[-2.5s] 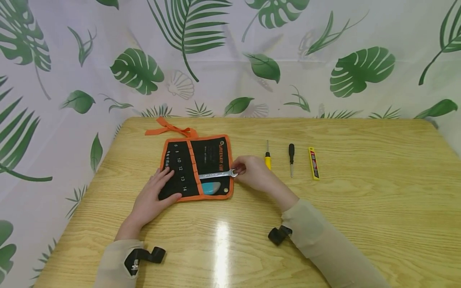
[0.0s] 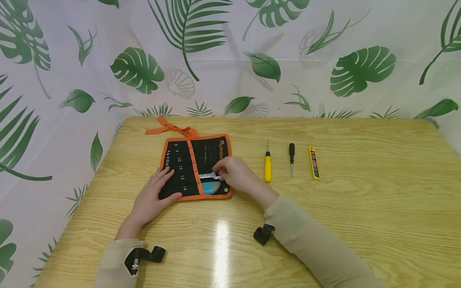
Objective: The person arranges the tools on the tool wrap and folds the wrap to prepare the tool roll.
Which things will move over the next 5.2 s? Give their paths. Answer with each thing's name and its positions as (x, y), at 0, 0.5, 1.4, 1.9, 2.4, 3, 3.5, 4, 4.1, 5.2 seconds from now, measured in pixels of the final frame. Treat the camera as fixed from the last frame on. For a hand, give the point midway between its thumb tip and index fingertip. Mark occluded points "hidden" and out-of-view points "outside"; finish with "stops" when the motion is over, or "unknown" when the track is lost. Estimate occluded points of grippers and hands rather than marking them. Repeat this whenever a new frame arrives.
right hand: (225, 171) (222, 172) (220, 172) (225, 171) (240, 163) (262, 151) (270, 151) (272, 155) (271, 157) (268, 164)

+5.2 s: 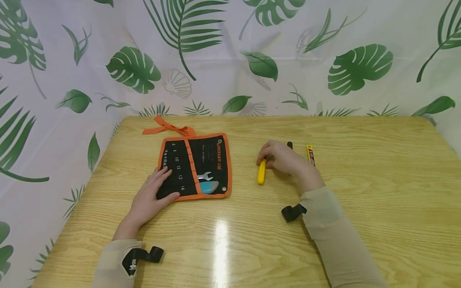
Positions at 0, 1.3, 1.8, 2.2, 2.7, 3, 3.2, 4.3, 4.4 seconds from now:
yellow-handled screwdriver: (263, 166) (246, 156) (240, 153) (239, 153) (230, 158) (223, 155) (218, 153) (212, 159) (212, 159)
right hand: (266, 163) (253, 155) (248, 152) (248, 153) (244, 156) (237, 153) (232, 151) (225, 155) (225, 156)

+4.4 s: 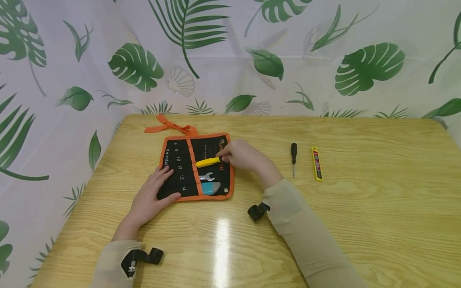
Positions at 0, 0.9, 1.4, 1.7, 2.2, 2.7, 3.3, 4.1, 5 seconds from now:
yellow-handled screwdriver: (215, 160) (211, 162) (210, 164) (211, 164) (212, 163) (212, 163) (208, 163) (203, 164) (202, 164)
right hand: (228, 156) (225, 159) (223, 161) (229, 159) (243, 159) (242, 160) (235, 159) (225, 161) (218, 162)

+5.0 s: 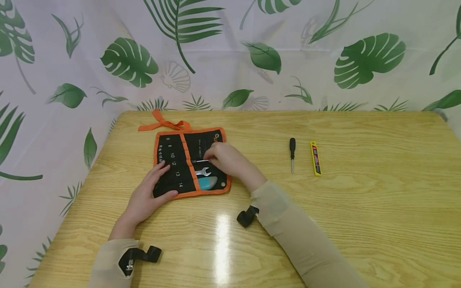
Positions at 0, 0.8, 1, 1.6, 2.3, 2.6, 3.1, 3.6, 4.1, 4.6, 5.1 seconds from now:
black-handled screwdriver: (292, 154) (292, 154) (292, 154) (292, 154) (292, 154) (292, 154) (289, 154) (286, 154) (260, 154) (234, 155) (222, 153)
right hand: (216, 158) (224, 158) (233, 150) (258, 147) (290, 144) (295, 144) (294, 145) (293, 147) (275, 149) (253, 152) (237, 151)

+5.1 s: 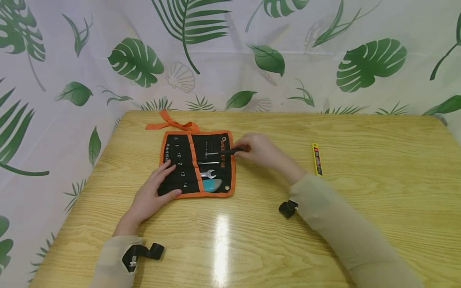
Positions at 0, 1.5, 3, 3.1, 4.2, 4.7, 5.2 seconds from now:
black-handled screwdriver: (227, 152) (208, 154) (201, 154) (201, 154) (198, 155) stops
right hand: (240, 152) (221, 152) (212, 153) (212, 153) (208, 154) stops

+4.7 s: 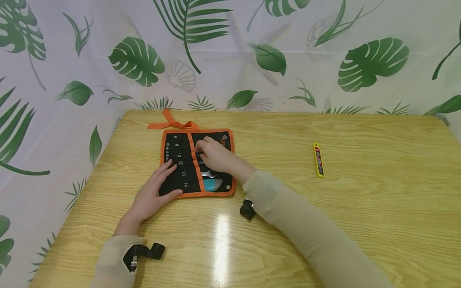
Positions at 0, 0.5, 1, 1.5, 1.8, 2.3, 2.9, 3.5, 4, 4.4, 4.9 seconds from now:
right hand: (208, 153) (207, 152) (208, 153) (216, 154) (223, 155) (238, 156) (258, 155) (284, 152) (300, 147) (311, 147) (313, 147)

